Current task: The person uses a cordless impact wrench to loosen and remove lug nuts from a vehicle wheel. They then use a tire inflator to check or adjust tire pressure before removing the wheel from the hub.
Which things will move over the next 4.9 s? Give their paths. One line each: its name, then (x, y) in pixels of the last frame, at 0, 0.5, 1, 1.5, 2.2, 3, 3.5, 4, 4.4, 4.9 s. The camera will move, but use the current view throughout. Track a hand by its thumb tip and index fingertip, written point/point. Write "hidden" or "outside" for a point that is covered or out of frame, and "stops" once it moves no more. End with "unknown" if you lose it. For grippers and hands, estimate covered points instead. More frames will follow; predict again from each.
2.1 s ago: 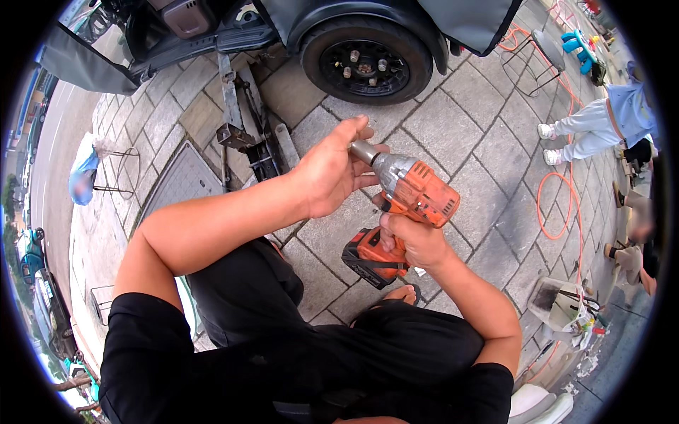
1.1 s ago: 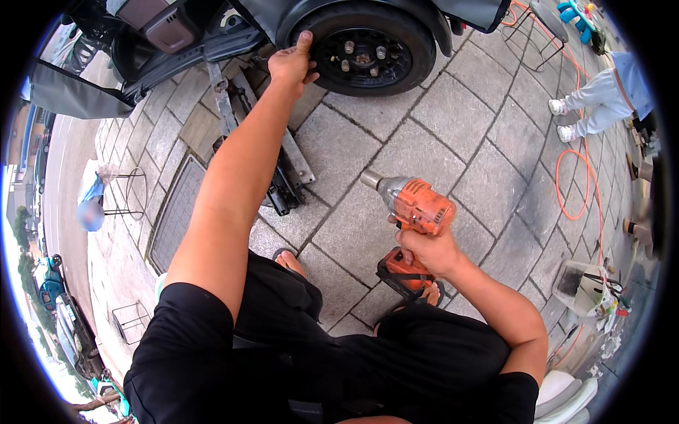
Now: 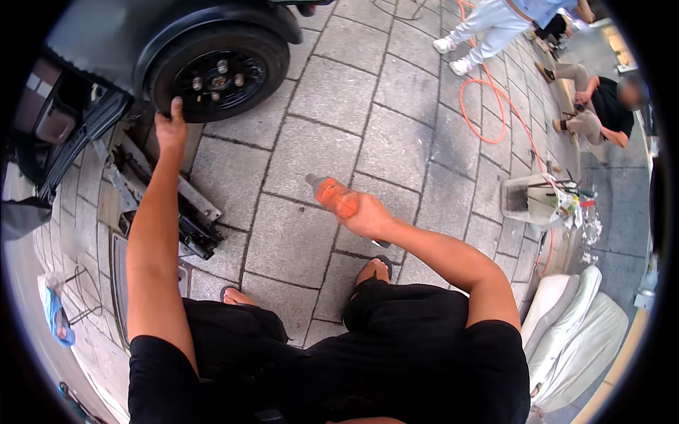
orange cordless impact wrench: (339, 201) (378, 198) (369, 204) (393, 211) stops
tire inflator with gauge and orange hose: hidden hidden (547, 244) (547, 244) (547, 244) (547, 244) (547, 244) (541, 238) (594, 225) hidden
left hand: (185, 98)/(172, 107) (199, 114)/(193, 128) (296, 180)/(292, 170) (313, 168)/(309, 160) (417, 344)/(397, 336) (583, 283)/(574, 284) (545, 252)/(536, 248) (537, 239)/(532, 237) (590, 228)/(588, 228) unknown
right hand: (343, 217)/(348, 205) (387, 210)/(389, 197) (380, 218)/(380, 203) (396, 193)/(399, 185) outside (594, 315)/(592, 322) (576, 304)/(579, 310) (577, 306)/(580, 312) (575, 302)/(577, 306) (587, 306)/(586, 313)

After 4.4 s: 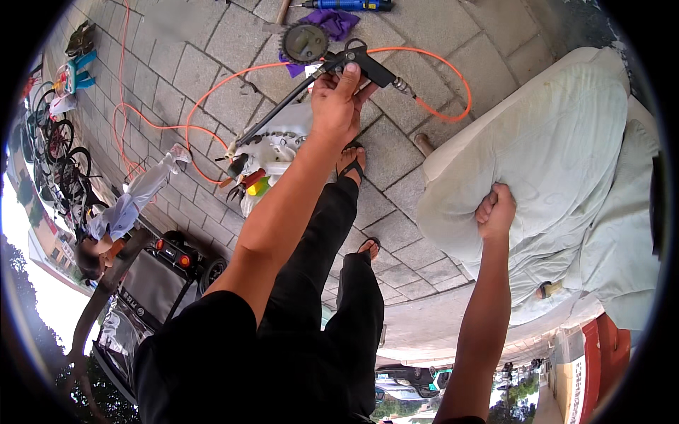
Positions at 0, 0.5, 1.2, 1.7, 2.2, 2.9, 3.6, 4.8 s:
tire inflator with gauge and orange hose: (345, 58) (116, 378) (216, 392) (235, 356) (227, 322) (231, 267) (232, 262) (233, 268)
left hand: (351, 66)/(352, 66) (127, 369)/(112, 355) (225, 383)/(218, 380) (238, 358)/(232, 352) (235, 319)/(232, 314) (227, 271)/(227, 265) (223, 268)/(221, 263) (222, 272)/(219, 265)
right hand: (497, 184)/(497, 201) (448, 254)/(445, 270) (320, 317)/(326, 323) (220, 343)/(226, 340) (223, 330)/(224, 323) (221, 268)/(225, 266) (220, 262)/(224, 258) (226, 272)/(221, 265)

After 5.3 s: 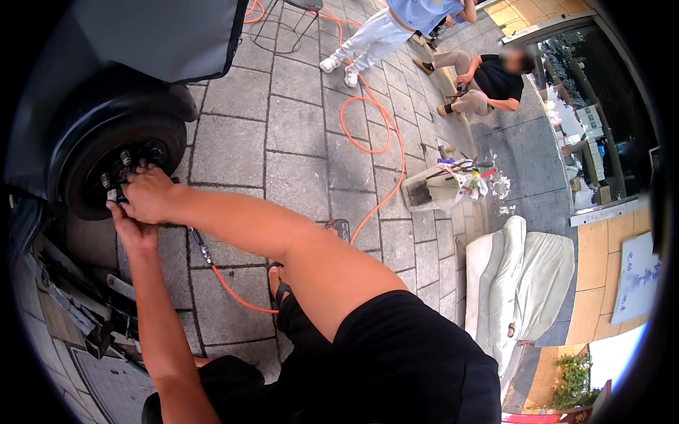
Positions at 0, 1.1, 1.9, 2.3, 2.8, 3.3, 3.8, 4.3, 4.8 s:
tire inflator with gauge and orange hose: (196, 235) (190, 222) (222, 196) (221, 188) (223, 178) (229, 166) (230, 167) (225, 162) (229, 161)
left hand: (108, 200)/(127, 180) (106, 197)/(117, 186) (114, 190)/(127, 187) (114, 190)/(127, 185) (114, 191)/(127, 188) (112, 194)/(120, 206) (104, 189)/(76, 199) (107, 196)/(93, 215) (122, 189)/(126, 188)
right hand: (129, 207)/(134, 194) (179, 222)/(187, 228) (217, 203)/(227, 204) (218, 198)/(229, 198) (219, 193)/(231, 191) (221, 186)/(231, 183) (220, 186)/(231, 184) (221, 181)/(235, 177) (226, 178)/(239, 167)

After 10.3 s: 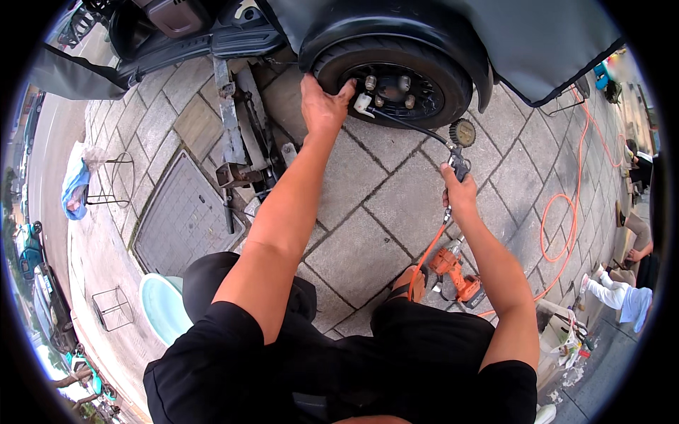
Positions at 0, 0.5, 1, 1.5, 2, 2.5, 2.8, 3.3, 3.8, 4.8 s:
tire inflator with gauge and orange hose: (457, 162) (457, 161) (435, 168) (415, 174) (413, 176) (413, 178) (411, 179) (412, 177) (408, 184) (405, 171)
left hand: (352, 84)/(317, 69) (349, 85)/(315, 73) (356, 98)/(363, 108) (357, 98)/(366, 111) (355, 107)/(360, 118) (358, 103)/(363, 115) (352, 99)/(367, 102) (359, 103)/(370, 99) stops
right hand: (443, 166)/(451, 179) (443, 164)/(450, 177) (426, 172)/(431, 185) (373, 121)/(377, 121) (373, 123)/(376, 115) (375, 120)/(379, 113) (375, 116)/(379, 114) (380, 114)/(383, 118) (358, 130)/(387, 110) (359, 128)/(386, 115)

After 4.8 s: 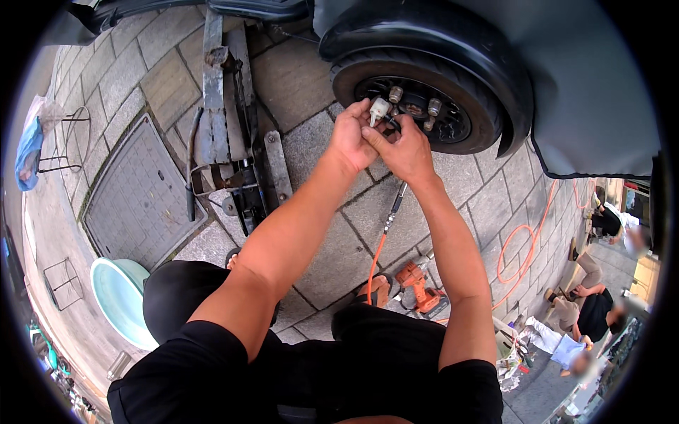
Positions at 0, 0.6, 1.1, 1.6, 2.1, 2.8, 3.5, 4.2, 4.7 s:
tire inflator with gauge and orange hose: (401, 191) (402, 186) (397, 185) (401, 181) (405, 183) (444, 196) stops
left hand: (367, 100)/(384, 101) (368, 98)/(384, 98) (368, 96)/(384, 97) (368, 92)/(376, 101) (375, 100)/(366, 109) stops
right hand: (366, 135)/(394, 125) (369, 132)/(394, 124) (385, 126)/(391, 122) (416, 167)/(422, 167) (388, 177)/(387, 189) (426, 197)/(427, 204) (428, 196)/(431, 204) (429, 196)/(430, 202) (430, 195)/(435, 201)

